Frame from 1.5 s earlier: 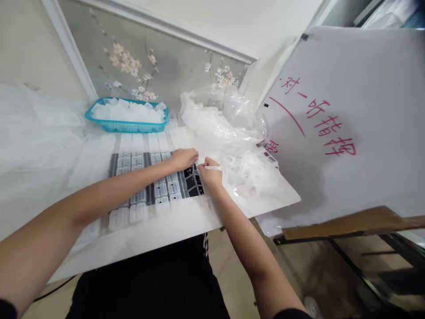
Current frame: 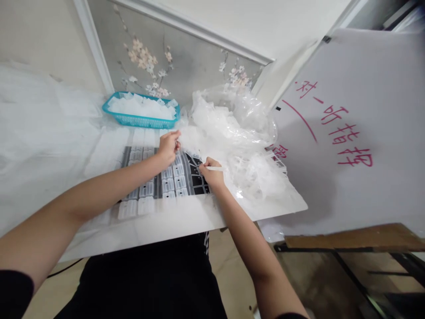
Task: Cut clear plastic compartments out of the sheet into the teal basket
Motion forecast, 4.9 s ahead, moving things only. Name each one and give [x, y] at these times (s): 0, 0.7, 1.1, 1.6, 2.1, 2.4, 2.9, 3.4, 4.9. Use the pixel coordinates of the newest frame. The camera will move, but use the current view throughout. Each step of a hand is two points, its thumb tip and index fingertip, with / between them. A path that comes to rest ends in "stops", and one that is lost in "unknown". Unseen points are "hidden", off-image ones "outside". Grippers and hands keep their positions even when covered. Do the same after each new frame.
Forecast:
white craft knife: [214, 168] [215, 161] [176, 174] [181, 175] [184, 174] [185, 176] [181, 174] [196, 164] [181, 177]
clear plastic compartment: [178, 142] [167, 117] [155, 160] [157, 156] [163, 163] [162, 160] [155, 162] [149, 163] [154, 161]
clear plastic compartment: hidden hidden hidden hidden hidden hidden hidden [173, 159] [166, 168]
left hand: [182, 130]/[181, 135] [167, 111]/[165, 116] [158, 149]/[159, 156] [157, 151]/[161, 148] [163, 167]/[166, 163] [162, 167]/[163, 167] [162, 161]/[166, 162] [164, 166]/[166, 155] [165, 159]/[166, 160]
right hand: [202, 167]/[206, 170] [203, 148]/[201, 155] [158, 169]/[159, 154] [163, 167]/[163, 164] [164, 166]/[166, 164] [166, 164]/[165, 167] [168, 164]/[164, 164] [176, 152]/[173, 157] [167, 163]/[165, 158]

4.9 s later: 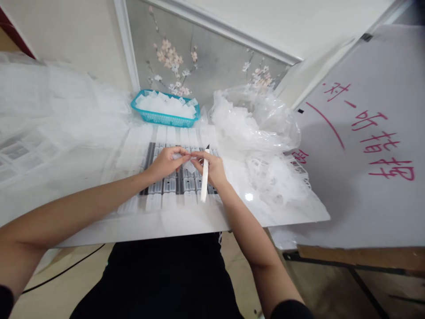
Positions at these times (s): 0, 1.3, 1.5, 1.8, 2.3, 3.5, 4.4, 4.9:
white craft knife: [205, 175] [203, 175] [221, 169] [224, 170] [215, 175] [228, 174] [236, 180] [239, 177]
clear plastic compartment: [181, 158] [186, 159] [182, 164] [183, 165] [185, 163] [176, 156] [184, 165] [269, 134]
clear plastic compartment: [191, 165] [192, 167] [201, 164] [198, 165] [194, 160] [202, 155] [213, 151] [236, 152]
left hand: [191, 156]/[191, 157] [191, 158]/[189, 160] [192, 167]/[198, 157] [193, 167]/[194, 162] [187, 164]/[193, 159] [185, 154]/[184, 155] [196, 163]/[195, 165] [284, 145]/[276, 144]
right hand: [193, 160]/[190, 155] [194, 158]/[191, 153] [198, 157]/[195, 149] [201, 157]/[197, 157] [197, 164]/[193, 163] [208, 155]/[205, 161] [220, 156]/[217, 157] [243, 142]/[240, 143]

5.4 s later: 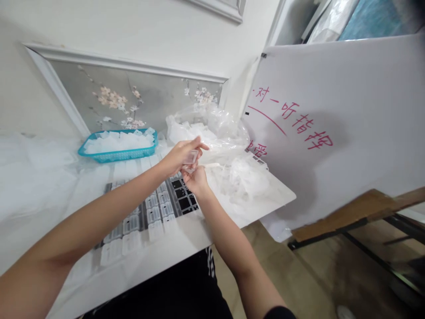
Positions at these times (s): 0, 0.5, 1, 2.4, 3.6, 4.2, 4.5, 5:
white craft knife: [184, 191] [187, 188] [174, 179] [200, 174] [192, 175] [193, 172] [185, 175] [188, 176]
clear plastic compartment: [191, 159] [179, 165] [175, 166] hidden hidden hidden hidden hidden
clear plastic compartment: hidden hidden hidden hidden hidden [161, 160] [172, 163] [166, 167]
left hand: [202, 137]/[207, 150] [172, 139]/[189, 151] [179, 158]/[180, 158] [184, 178]/[188, 177] unknown
right hand: [190, 161]/[189, 161] [182, 171]/[200, 163] [174, 168]/[178, 161] [192, 175]/[195, 176] [182, 177]/[185, 178] [184, 158]/[182, 158] [172, 172]/[175, 159] [180, 167]/[179, 165]

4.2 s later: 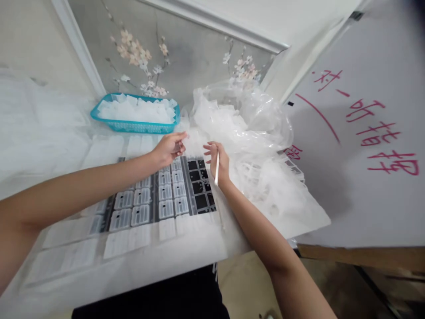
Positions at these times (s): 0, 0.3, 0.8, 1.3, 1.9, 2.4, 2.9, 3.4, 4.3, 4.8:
white craft knife: [217, 167] [209, 171] [212, 171] [203, 173] [210, 173] [228, 170] [230, 160] [224, 161] [217, 163] [214, 164]
clear plastic compartment: [182, 144] [195, 151] [186, 153] [194, 152] [198, 152] hidden hidden hidden hidden hidden
clear plastic compartment: hidden hidden hidden hidden hidden [192, 151] [192, 151] [191, 146] [189, 137] [184, 125]
left hand: [189, 133]/[185, 138] [199, 142]/[194, 150] [190, 138]/[198, 145] [187, 141]/[200, 146] [201, 148]/[205, 145] [154, 100]/[143, 87] [191, 140]/[194, 134] [203, 156]/[208, 153] [195, 139]/[195, 143] [193, 156]/[192, 157]
right hand: [211, 147]/[206, 145] [194, 162]/[200, 147] [203, 157]/[202, 155] [192, 161]/[196, 157] [201, 157]/[199, 157] [219, 147]/[214, 143] [212, 155]/[214, 158] [210, 155]/[209, 158] [200, 155]/[201, 159] [200, 158]/[200, 161]

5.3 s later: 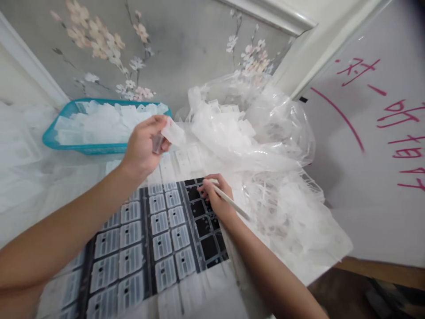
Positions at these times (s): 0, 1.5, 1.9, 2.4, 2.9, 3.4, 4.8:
white craft knife: [229, 201] [227, 216] [233, 199] [227, 205] [237, 221] [242, 198] [232, 200]
clear plastic compartment: [169, 134] [212, 172] hidden hidden hidden hidden hidden
left hand: [170, 118]/[170, 125] [214, 172]/[217, 162] [146, 118]/[140, 106] [199, 175]/[204, 159] [204, 196]/[209, 174] [201, 188]/[208, 180] [181, 146]/[184, 150]
right hand: [208, 181]/[204, 180] [213, 190]/[214, 180] [222, 181]/[215, 170] [216, 192]/[218, 191] [226, 214]/[220, 209] [218, 188]/[224, 192] [212, 193]/[218, 197]

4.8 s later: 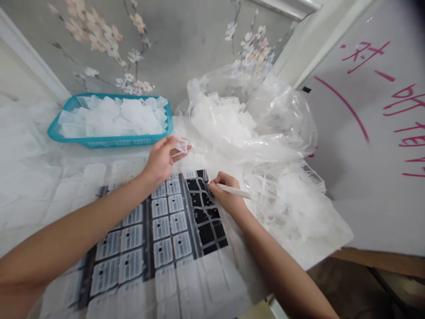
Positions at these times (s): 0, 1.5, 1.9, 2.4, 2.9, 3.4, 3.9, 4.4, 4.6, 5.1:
white craft knife: [231, 190] [221, 186] [221, 200] [230, 204] [227, 208] [235, 207] [243, 210] [241, 214] [240, 207] [234, 211]
clear plastic compartment: [179, 148] [165, 132] [199, 174] [211, 178] [208, 182] [195, 162] [190, 172] [211, 183] [186, 165] hidden
left hand: [180, 137]/[183, 141] [160, 118]/[162, 130] [202, 162]/[199, 171] [201, 181]/[210, 175] [204, 186]/[208, 186] [194, 156]/[193, 160] [202, 172]/[196, 179] [211, 185]/[211, 186] [199, 164]/[197, 167] [117, 115]/[94, 92]
right hand: [212, 184]/[217, 188] [203, 177]/[206, 181] [203, 186]/[205, 173] [215, 184]/[213, 183] [212, 186]/[208, 187] [220, 184]/[218, 188] [225, 185]/[223, 188] [221, 191]/[216, 191] [223, 184]/[218, 175] [219, 183]/[209, 179]

